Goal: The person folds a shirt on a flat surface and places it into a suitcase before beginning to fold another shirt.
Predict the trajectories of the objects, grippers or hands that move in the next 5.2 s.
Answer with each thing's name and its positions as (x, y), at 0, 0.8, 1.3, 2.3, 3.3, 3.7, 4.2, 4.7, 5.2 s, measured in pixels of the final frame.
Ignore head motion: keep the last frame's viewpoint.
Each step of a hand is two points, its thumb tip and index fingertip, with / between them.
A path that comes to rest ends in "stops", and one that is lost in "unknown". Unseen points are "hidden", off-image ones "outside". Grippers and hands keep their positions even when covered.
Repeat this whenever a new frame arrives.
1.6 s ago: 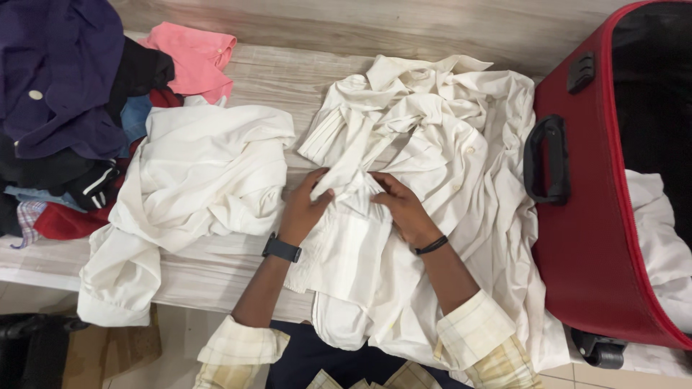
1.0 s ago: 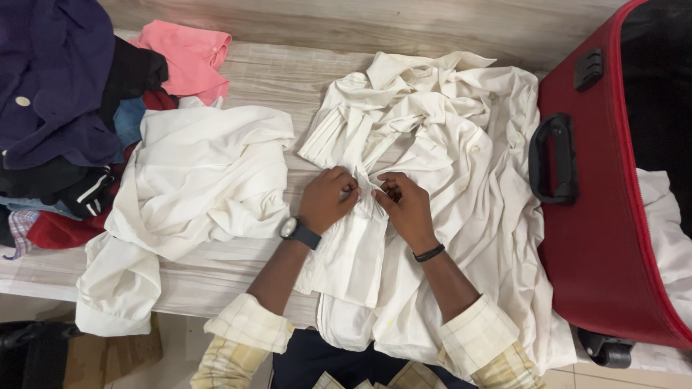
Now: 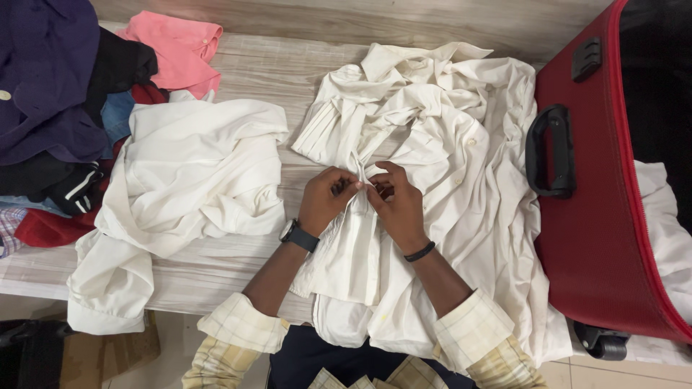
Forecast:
right hand: (368, 188)/(379, 163) (370, 187)/(383, 163) (373, 185)/(392, 163) (368, 188)/(383, 160) (371, 190)/(387, 172) (370, 196)/(384, 174) (367, 198)/(380, 179) (379, 186)/(383, 174) (368, 191)/(377, 173)

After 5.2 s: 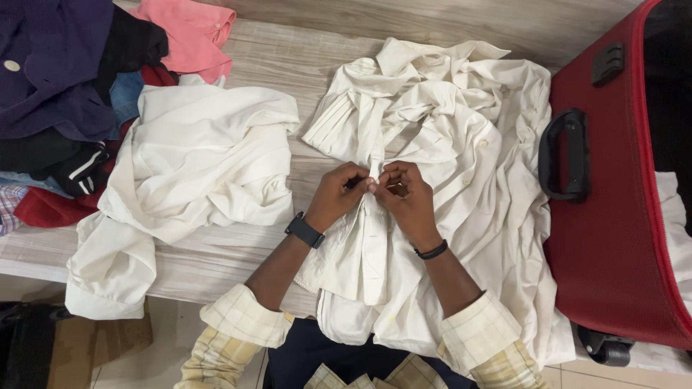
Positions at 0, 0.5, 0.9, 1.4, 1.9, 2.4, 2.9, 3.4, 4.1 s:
white button-up shirt: (435, 194) (434, 195) (433, 203) (411, 191) (360, 181) stops
left hand: (370, 182)/(369, 179) (333, 163)/(330, 160) (303, 152)/(302, 126) (434, 182)/(436, 147) (352, 129)/(347, 109) (429, 212)/(411, 205) (431, 160)/(446, 170) (436, 234)/(445, 199) (431, 200)/(441, 187)
right hand: (377, 187)/(387, 170) (390, 181)/(394, 163) (452, 256)/(474, 231) (390, 275)/(401, 237) (463, 285)/(471, 273) (464, 150)/(461, 141) (454, 201)/(464, 178) (482, 225)/(486, 218) (431, 273)/(455, 230)

